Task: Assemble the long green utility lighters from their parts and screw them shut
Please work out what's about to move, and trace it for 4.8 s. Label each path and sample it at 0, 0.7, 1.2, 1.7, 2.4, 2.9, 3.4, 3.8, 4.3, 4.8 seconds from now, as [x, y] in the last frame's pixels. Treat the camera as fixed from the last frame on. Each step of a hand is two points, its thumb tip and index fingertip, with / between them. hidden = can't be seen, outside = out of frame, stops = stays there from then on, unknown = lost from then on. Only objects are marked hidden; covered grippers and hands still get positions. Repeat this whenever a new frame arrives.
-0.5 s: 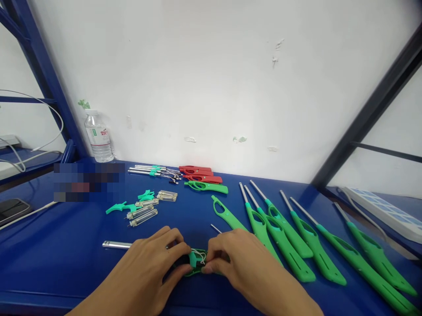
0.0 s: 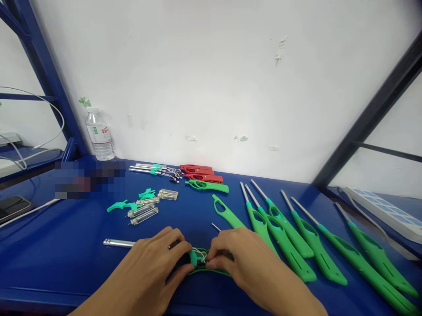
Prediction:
right hand: [215, 259]/[205, 271] [207, 262]/[203, 272] [205, 262]/[205, 270] [217, 257]/[209, 276] [207, 266]/[204, 269] [208, 258]/[207, 265] [209, 255]/[208, 264] [210, 256]/[207, 263] [211, 260]/[208, 269] [216, 266]/[214, 285]

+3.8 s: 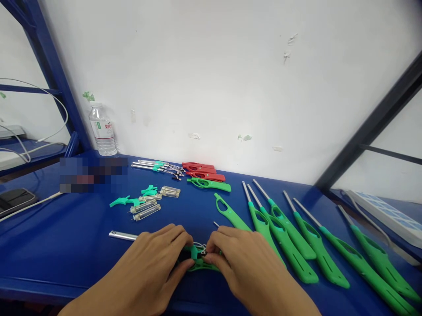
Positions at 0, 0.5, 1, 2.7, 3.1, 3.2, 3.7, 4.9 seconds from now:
left hand: [185, 254]/[192, 258] [183, 257]/[192, 262] [181, 259]/[192, 260] [180, 257]/[191, 266] [174, 257]/[187, 266] [167, 254]/[188, 262] [176, 239]/[191, 257] [172, 239]/[184, 250]
right hand: [212, 253]/[208, 261] [213, 257]/[210, 266] [218, 263]/[215, 283] unknown

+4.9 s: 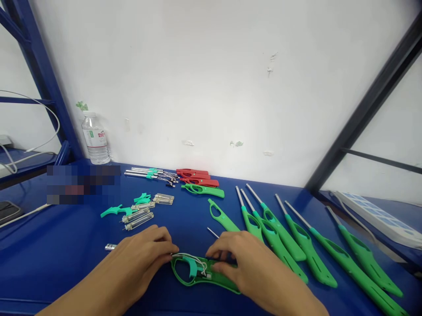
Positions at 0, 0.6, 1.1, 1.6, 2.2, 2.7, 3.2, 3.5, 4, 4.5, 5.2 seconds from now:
left hand: [165, 248]/[177, 259] [163, 248]/[178, 263] [155, 251]/[180, 264] [162, 251]/[178, 263] [159, 254]/[178, 265] [161, 255]/[176, 268] [160, 255]/[178, 267] [161, 255]/[176, 270] [159, 258]/[177, 273] [159, 258]/[179, 273] [167, 253]/[176, 265]
right hand: [217, 263]/[204, 263] [213, 263]/[198, 271] [211, 258]/[198, 269] [211, 261]/[196, 268] [216, 258]/[204, 273] [221, 260]/[203, 264] [215, 262]/[200, 268] [214, 265]/[204, 273] [207, 272]/[200, 271] [199, 261]/[200, 268] [205, 251]/[199, 259]

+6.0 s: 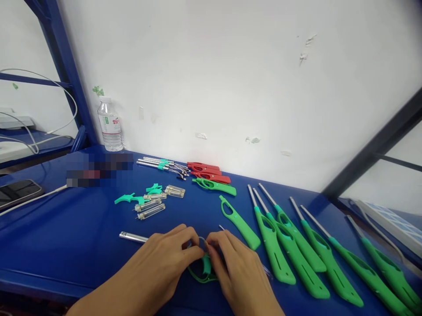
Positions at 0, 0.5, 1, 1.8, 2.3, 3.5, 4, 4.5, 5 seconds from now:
clear fuel tank: [152, 212] [152, 212] [153, 210] [177, 216] [230, 205] [224, 207] [215, 209] [201, 217] [188, 219]
tiny valve connector: hidden hidden hidden hidden hidden hidden [163, 205] [179, 208] [176, 208]
left hand: [175, 253]/[201, 262] [188, 259]/[199, 273] [151, 210]/[157, 209] [171, 210]/[173, 216] [132, 199]/[139, 206] [132, 202]/[128, 217] [166, 205]/[169, 206] [181, 205]/[179, 211] [178, 204]/[175, 213]
right hand: [211, 245]/[207, 252] [212, 245]/[209, 251] [212, 243]/[207, 248] [196, 223]/[193, 204] [230, 207]/[221, 204] [226, 208]/[216, 200] [220, 206]/[210, 205] [202, 213]/[190, 207] [190, 218]/[179, 213]

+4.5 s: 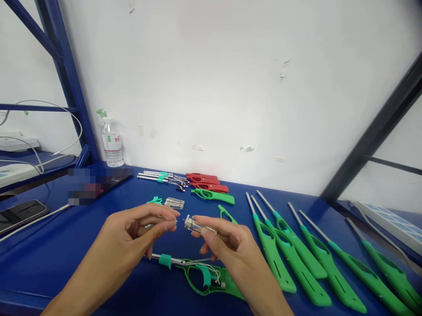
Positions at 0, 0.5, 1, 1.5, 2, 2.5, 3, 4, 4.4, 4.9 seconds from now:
clear fuel tank: [198, 227] [186, 230] [179, 239] [174, 242] [174, 240] [169, 243] [190, 238] [227, 249] [230, 252] [232, 259]
left hand: [179, 217]/[179, 223] [176, 216]/[175, 225] [177, 214]/[175, 221] [175, 214]/[171, 223] [167, 218]/[172, 224] [161, 221]/[169, 225] [177, 229]/[185, 229] [199, 261]/[214, 262] [204, 252]/[220, 258] [208, 252]/[219, 257]
right hand: [199, 223]/[189, 219] [188, 229]/[179, 224] [163, 259]/[178, 243] [151, 263]/[175, 248] [156, 261]/[177, 253] [156, 271]/[180, 251] [177, 251]/[176, 243] [216, 254]/[227, 270] [222, 259]/[226, 270] [229, 266]/[219, 270]

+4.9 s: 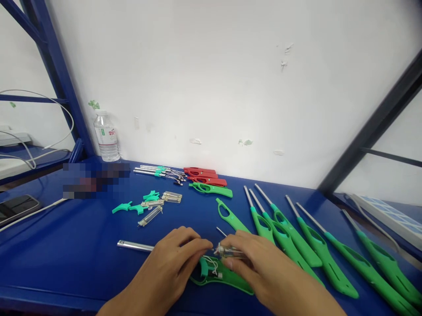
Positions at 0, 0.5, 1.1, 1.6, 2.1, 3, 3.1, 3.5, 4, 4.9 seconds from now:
clear fuel tank: [229, 251] [230, 253] [230, 254] [229, 258] [229, 259] [232, 256] [231, 256] [231, 258] [231, 261] [233, 256]
left hand: [205, 244]/[216, 249] [206, 244]/[216, 252] [203, 242]/[215, 252] [206, 248]/[213, 260] [204, 249]/[212, 264] [206, 247]/[212, 257] [205, 247]/[212, 258] stops
right hand: [226, 257]/[216, 262] [225, 257]/[215, 263] [225, 257]/[214, 261] [222, 263]/[215, 277] [221, 268]/[231, 284] [223, 262]/[211, 267] [221, 263]/[211, 269] [223, 263]/[210, 275] [222, 265]/[217, 281] [224, 259]/[211, 269]

